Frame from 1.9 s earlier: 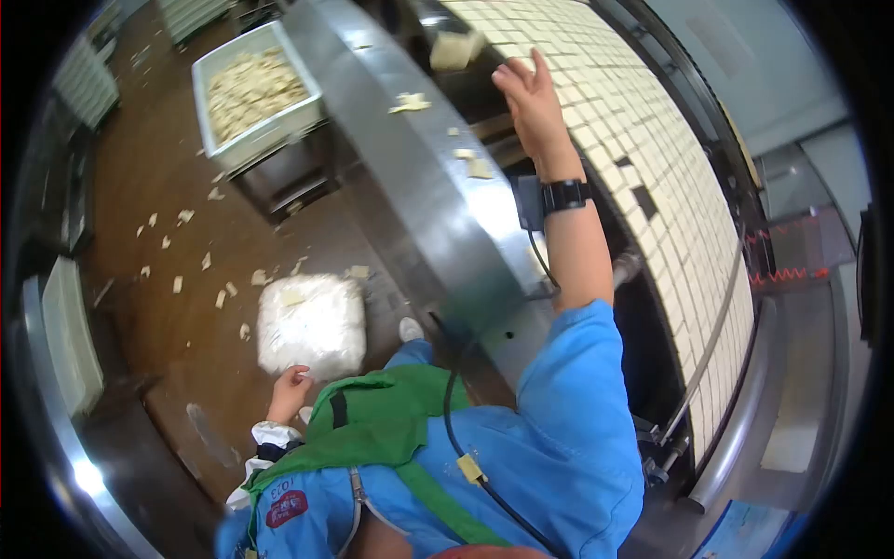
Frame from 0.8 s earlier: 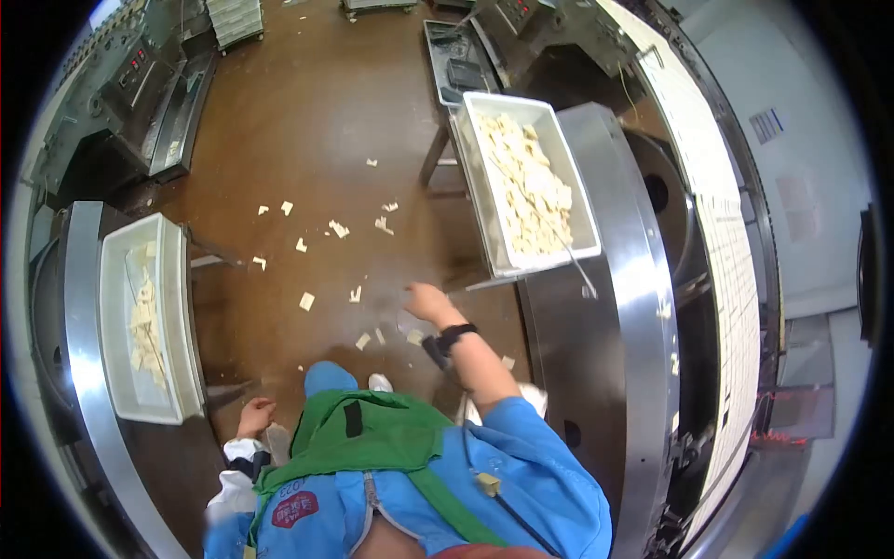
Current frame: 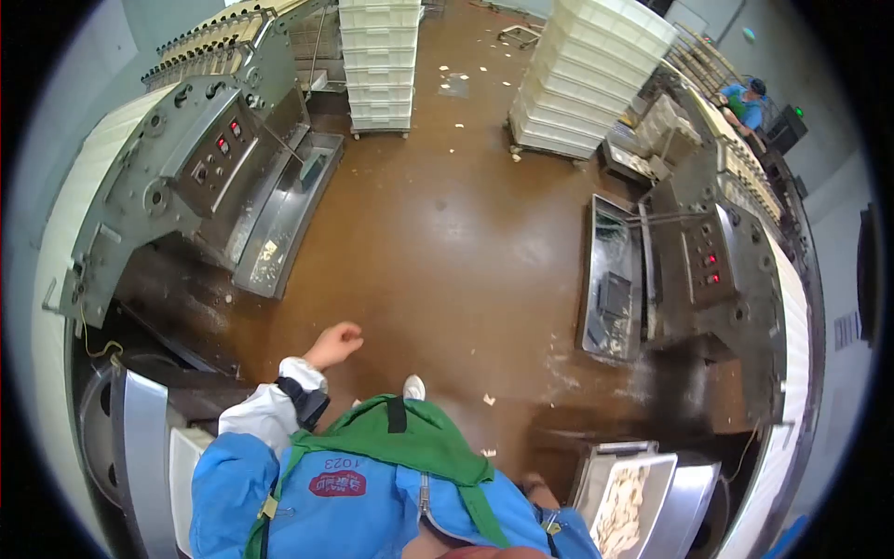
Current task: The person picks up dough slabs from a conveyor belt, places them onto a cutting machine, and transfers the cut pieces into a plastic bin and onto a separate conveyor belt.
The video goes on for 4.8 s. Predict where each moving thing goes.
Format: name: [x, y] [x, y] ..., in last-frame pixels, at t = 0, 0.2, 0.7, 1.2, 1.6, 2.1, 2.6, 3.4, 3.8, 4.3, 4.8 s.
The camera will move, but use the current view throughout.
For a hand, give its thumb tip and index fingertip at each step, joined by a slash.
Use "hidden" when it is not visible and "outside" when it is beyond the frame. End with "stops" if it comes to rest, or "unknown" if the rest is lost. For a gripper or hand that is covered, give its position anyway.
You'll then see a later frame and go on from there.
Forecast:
left hand: [359, 342]/[357, 335] [319, 280]/[319, 286] [450, 84]/[449, 85] [471, 45]/[469, 49] [491, 21]/[489, 24] [497, 17]/[495, 18] [559, 31]/[559, 33] [623, 55]/[623, 57] [648, 61]/[648, 64] [669, 65]/[671, 68] [681, 69]/[682, 75]
right hand: [513, 467]/[520, 463] [476, 271]/[479, 268] [523, 214]/[527, 224] [498, 52]/[499, 54] [510, 52]/[512, 57] [525, 37]/[526, 41] [569, 55]/[569, 58] [655, 57]/[662, 59] [681, 76]/[689, 79] [688, 71]/[693, 74] [696, 86]/[700, 88]

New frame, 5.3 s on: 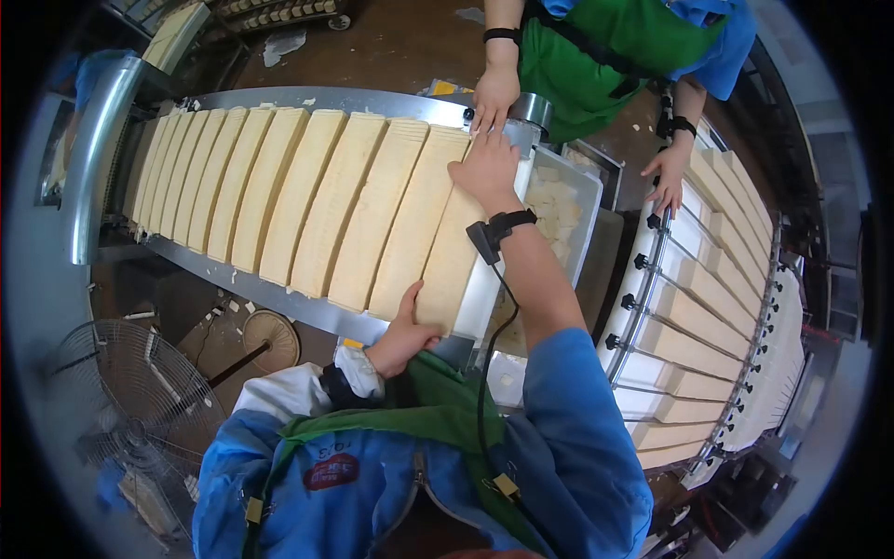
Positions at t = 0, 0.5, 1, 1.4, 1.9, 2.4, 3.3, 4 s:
long pale dough slab: [454, 245] [492, 246] [600, 354] [615, 360] [637, 366] [646, 369] [659, 375] [659, 375]
long pale dough slab: hidden hidden hidden hidden hidden hidden [421, 258] [368, 229]
left hand: [441, 331]/[420, 285] [480, 319]/[447, 276] [577, 375]/[597, 336] [622, 400]/[643, 368] [631, 392]/[641, 360] [619, 379]/[627, 357] [501, 340]/[494, 306] [371, 311]/[340, 273]
right hand: [461, 163]/[486, 139] [546, 238]/[536, 205] [651, 388]/[671, 366] [663, 372]/[672, 367] [674, 383]/[682, 393] [635, 393]/[647, 392] [644, 333]/[675, 332] [393, 196]/[403, 159]

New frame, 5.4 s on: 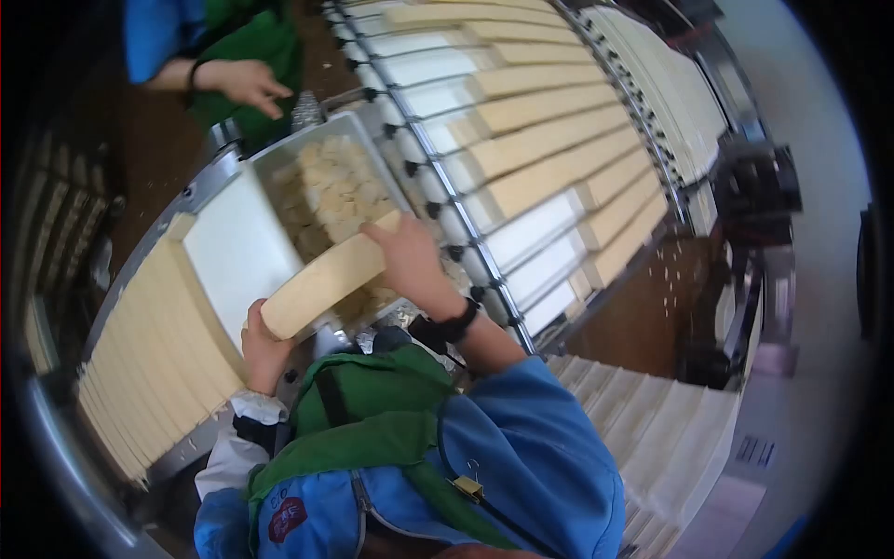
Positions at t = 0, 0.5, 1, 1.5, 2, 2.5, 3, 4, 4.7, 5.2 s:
long pale dough slab: [328, 279] [540, 243] [586, 221] [581, 216] [569, 217] stops
long pale dough slab: hidden hidden hidden hidden [169, 343] [166, 338] [188, 324] [548, 304] [595, 257] [586, 249]
small stack of dough pieces: hidden hidden [516, 239] [447, 248] hidden hidden hidden hidden hidden hidden
small stack of dough pieces: hidden hidden hidden hidden hidden hidden hidden hidden [535, 281] [441, 275]
left hand: [292, 334]/[268, 301] [501, 295]/[481, 253] [513, 251]/[500, 219] [430, 271]/[415, 242] [277, 387]/[256, 378] [238, 384]/[214, 370] [239, 370]/[220, 351] [496, 360]/[486, 313] [530, 295]/[521, 266] [426, 294]/[402, 260]
right hand: [388, 248]/[369, 226] [561, 237]/[554, 195] [528, 256]/[539, 223] [508, 249]/[527, 210] [281, 335]/[255, 313] [169, 284]/[160, 257] [186, 255]/[188, 218] [571, 290]/[568, 256] [549, 297]/[550, 271] [522, 294]/[523, 262]

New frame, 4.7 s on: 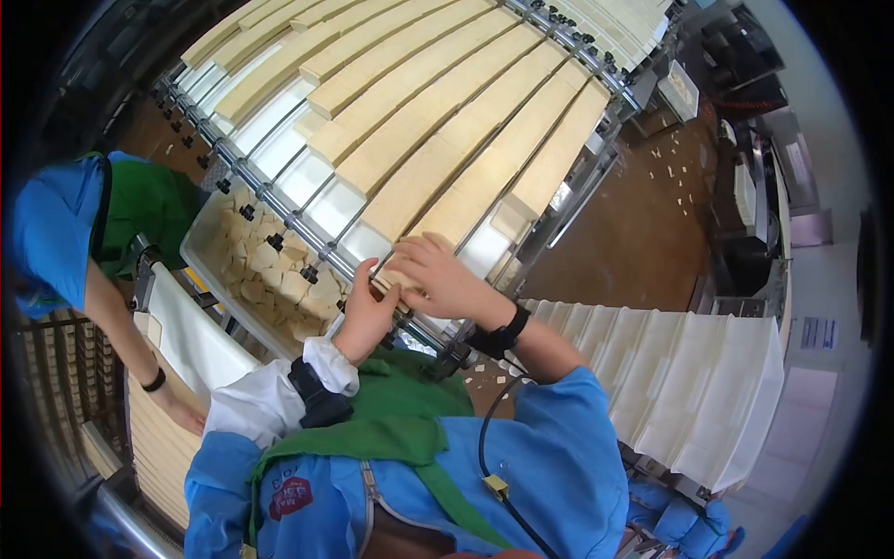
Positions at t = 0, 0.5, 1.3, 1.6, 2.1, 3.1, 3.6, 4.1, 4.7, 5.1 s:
long pale dough slab: [453, 218] [418, 218] hidden hidden hidden [447, 229] [447, 229] [447, 229] [447, 229] hidden
long pale dough slab: hidden hidden [169, 415] [169, 411] [186, 375] [435, 333] [464, 292] [500, 253] [489, 246] [489, 246]
small stack of dough pieces: [390, 277] [274, 315] hidden hidden hidden hidden hidden hidden hidden hidden
small stack of dough pieces: hidden hidden hidden hidden hidden hidden hidden [432, 318] [304, 344] hidden
left hand: [397, 293]/[379, 262] [266, 339]/[241, 313] [215, 446]/[203, 442] [204, 448]/[199, 440] [212, 430]/[189, 414] [404, 420]/[395, 370] [425, 369]/[411, 336] [434, 332]/[422, 302] [284, 362]/[270, 330] [226, 429]/[213, 421]
right hand: [411, 291]/[392, 262] [388, 295]/[366, 261] [145, 391]/[131, 376] [141, 387]/[129, 366] [168, 343]/[162, 307] [488, 288]/[469, 244] [478, 219]/[512, 207] [448, 322]/[444, 298] [429, 330]/[413, 315] [223, 389]/[206, 380]

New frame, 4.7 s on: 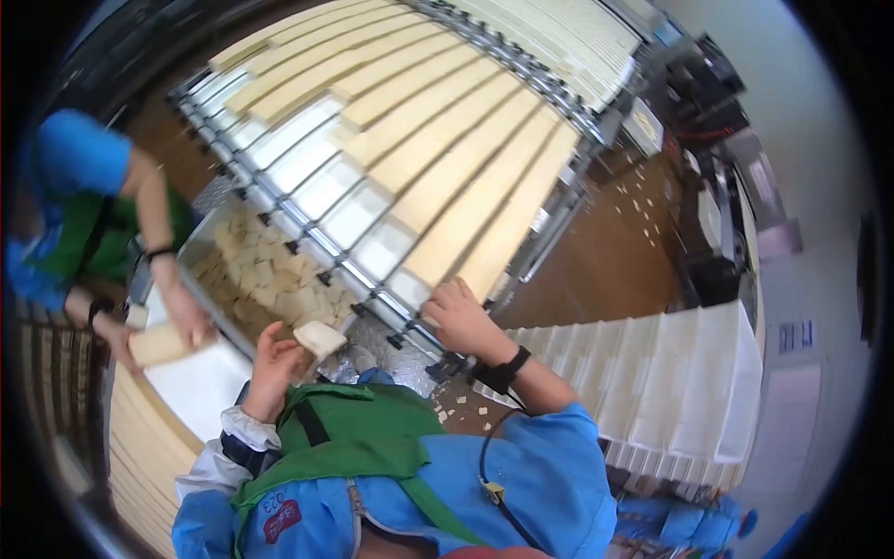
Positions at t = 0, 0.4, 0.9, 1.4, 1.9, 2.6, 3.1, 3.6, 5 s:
long pale dough slab: hidden [148, 422] [156, 423] [162, 427] [176, 377] [240, 223] [270, 177] [300, 147] [323, 146]
left hand: [300, 354]/[286, 325] [224, 435]/[208, 428] [206, 457]/[195, 456] [192, 461]/[185, 459] [205, 432]/[183, 424] [214, 283]/[186, 258] [234, 205]/[207, 177] [255, 179]/[230, 177] [235, 290]/[223, 273]
right hand: [438, 324]/[425, 309] [234, 381]/[216, 370] [136, 395]/[120, 375] [126, 386]/[117, 369] [170, 347]/[160, 304] [284, 184]/[267, 158] [301, 131]/[331, 131] [277, 171]/[290, 159] [347, 166]/[376, 130]

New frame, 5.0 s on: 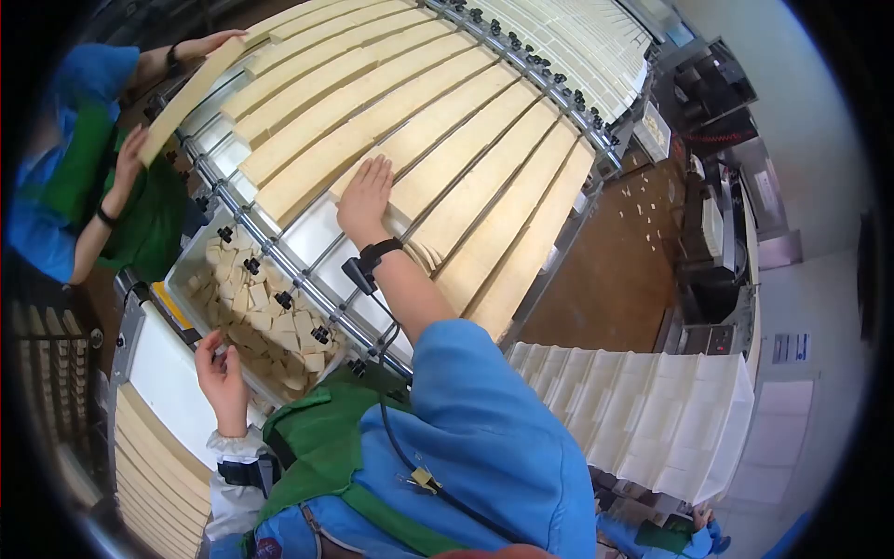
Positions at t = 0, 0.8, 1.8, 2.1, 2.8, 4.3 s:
long pale dough slab: hidden [158, 447] [175, 413] [191, 412] [318, 301] [352, 188]
left hand: [229, 351]/[215, 333] [215, 485]/[196, 487] [209, 471]/[180, 453] [209, 455]/[184, 441] [292, 372]/[250, 328] [201, 394]/[173, 375]
right hand: [342, 196]/[373, 158] [144, 430]/[127, 414] [159, 377]/[152, 334] [194, 377]/[179, 364] [385, 251]/[362, 220] [307, 243]/[333, 181]

